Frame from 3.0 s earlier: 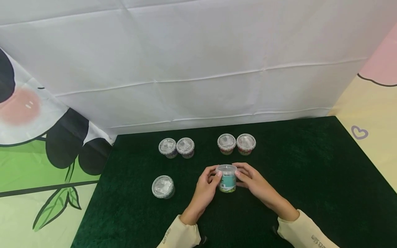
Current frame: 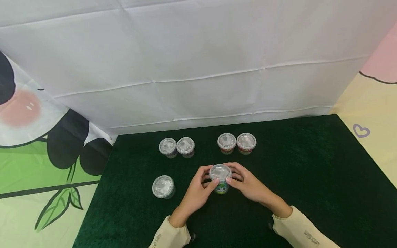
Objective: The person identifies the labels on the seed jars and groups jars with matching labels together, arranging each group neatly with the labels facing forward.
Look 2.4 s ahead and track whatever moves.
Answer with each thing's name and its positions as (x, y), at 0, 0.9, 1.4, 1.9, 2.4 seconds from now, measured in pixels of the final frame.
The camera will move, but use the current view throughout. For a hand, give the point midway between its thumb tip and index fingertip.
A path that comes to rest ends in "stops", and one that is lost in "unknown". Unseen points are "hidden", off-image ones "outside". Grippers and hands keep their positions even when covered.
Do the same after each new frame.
seed jar with teal label and clear lid: (221, 178) (203, 179) (192, 182) (186, 184) (184, 185)
left hand: (210, 171) (194, 177) (183, 180) (178, 183) (175, 184)
right hand: (220, 171) (202, 174) (191, 177) (185, 180) (182, 181)

